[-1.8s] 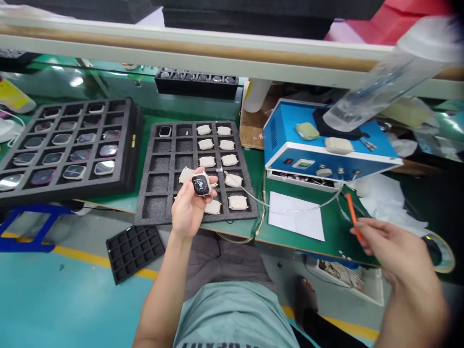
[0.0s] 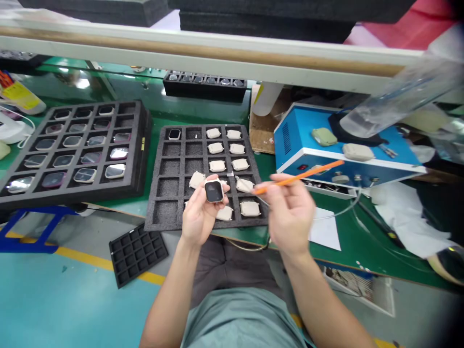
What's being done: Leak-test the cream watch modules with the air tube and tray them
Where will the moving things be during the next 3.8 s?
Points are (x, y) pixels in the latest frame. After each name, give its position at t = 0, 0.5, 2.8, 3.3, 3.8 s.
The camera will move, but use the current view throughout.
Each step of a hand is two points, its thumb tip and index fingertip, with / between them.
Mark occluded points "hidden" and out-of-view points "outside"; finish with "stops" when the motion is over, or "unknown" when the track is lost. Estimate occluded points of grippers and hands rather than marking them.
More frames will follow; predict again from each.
orange stick tool: (299, 177) (335, 214) stops
cream watch module: (214, 191) (258, 214) hidden hidden hidden
left hand: (208, 186)/(216, 178) (275, 229)/(256, 205) unknown

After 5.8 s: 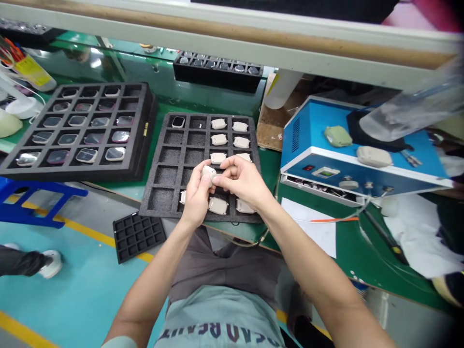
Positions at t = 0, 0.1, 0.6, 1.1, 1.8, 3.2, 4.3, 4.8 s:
cream watch module: (209, 176) (210, 176) (206, 177) (211, 169) (228, 171) (229, 172) (228, 171) (227, 167)
clear air tube: (319, 221) (319, 221) (319, 221) (317, 188) (309, 198) (302, 192) (303, 194) (305, 190)
left hand: (213, 173)/(212, 163) (213, 172)/(212, 163) (223, 177)/(210, 167) (218, 167)/(214, 155) (233, 175)/(224, 159) (233, 176)/(225, 160) (233, 178)/(226, 160) (232, 172)/(222, 156)
right hand: (209, 179)/(221, 169) (218, 179)/(228, 168) (344, 234)/(335, 233) (260, 171)/(257, 163) (253, 175)/(250, 171) (255, 173)/(250, 170) (254, 175)/(250, 170) (251, 169)/(246, 166)

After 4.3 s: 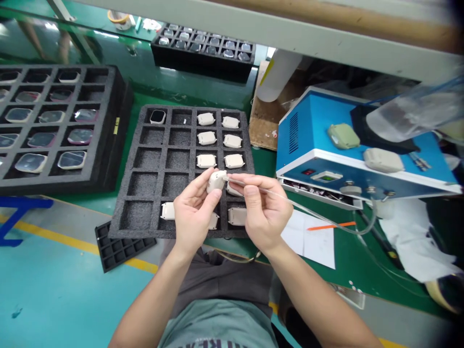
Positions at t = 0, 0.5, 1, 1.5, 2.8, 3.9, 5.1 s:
cream watch module: (217, 182) (211, 176) (210, 176) (209, 176) (210, 176) (210, 176) (176, 163)
clear air tube: (308, 213) (308, 205) (304, 204) (304, 203) (305, 205) (305, 204) (322, 218)
left hand: (223, 190)/(214, 167) (221, 183)/(209, 162) (222, 181)/(208, 161) (222, 180)/(208, 161) (223, 182)/(209, 163) (223, 182)/(209, 162) (180, 172)/(175, 150)
right hand: (248, 188)/(244, 182) (244, 181)/(238, 176) (246, 178)/(238, 174) (244, 179)/(237, 173) (246, 179)/(237, 175) (244, 178)/(236, 173) (248, 187)/(239, 183)

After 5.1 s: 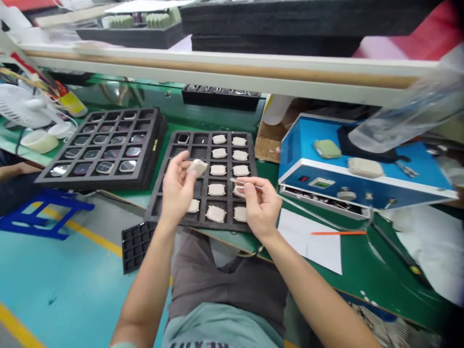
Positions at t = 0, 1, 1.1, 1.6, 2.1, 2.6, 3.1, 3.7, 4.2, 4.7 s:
cream watch module: (196, 168) (195, 184) stops
cream watch module: (183, 138) (188, 141) (188, 131) (223, 183) (227, 183) stops
clear air tube: (308, 210) (307, 217) (309, 219) (305, 209) (294, 205) (291, 204) stops
left hand: (199, 172)/(196, 157) (189, 144)/(186, 134) (192, 141)/(189, 131) (228, 182)/(224, 174) (234, 187)/(229, 175) stops
right hand: (246, 183)/(241, 181) (253, 183)/(249, 183) (255, 183)/(250, 182) (246, 185)/(241, 181) (245, 190)/(242, 186) stops

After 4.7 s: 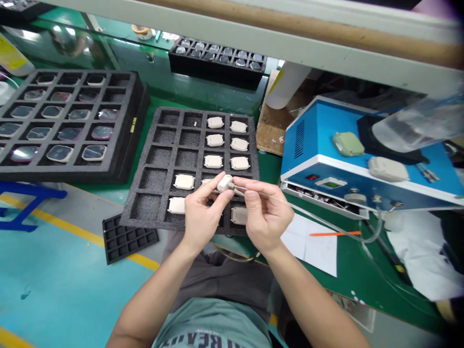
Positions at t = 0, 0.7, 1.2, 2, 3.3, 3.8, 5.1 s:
cream watch module: (225, 183) (223, 178) (224, 177) (223, 179) (223, 178) (223, 179) (181, 164)
clear air tube: (308, 217) (317, 213) (321, 213) (319, 215) (317, 215) (316, 215) (324, 221)
left hand: (232, 190)/(226, 172) (232, 185)/(221, 168) (233, 183)/(221, 167) (232, 184)/(221, 168) (230, 185)/(220, 168) (231, 184)/(220, 168) (127, 167)/(140, 158)

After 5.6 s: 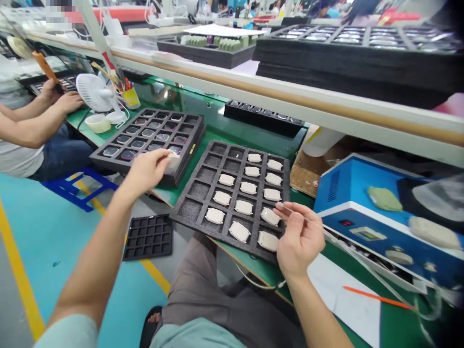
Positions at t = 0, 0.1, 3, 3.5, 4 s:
cream watch module: (173, 158) (228, 180) hidden hidden (264, 195)
clear air tube: (359, 261) (360, 262) (313, 256) stops
left hand: (177, 161)/(182, 158) (215, 176)/(218, 171) unknown
right hand: (296, 211)/(288, 207) (296, 210)/(288, 205) (330, 236)/(321, 234) unknown

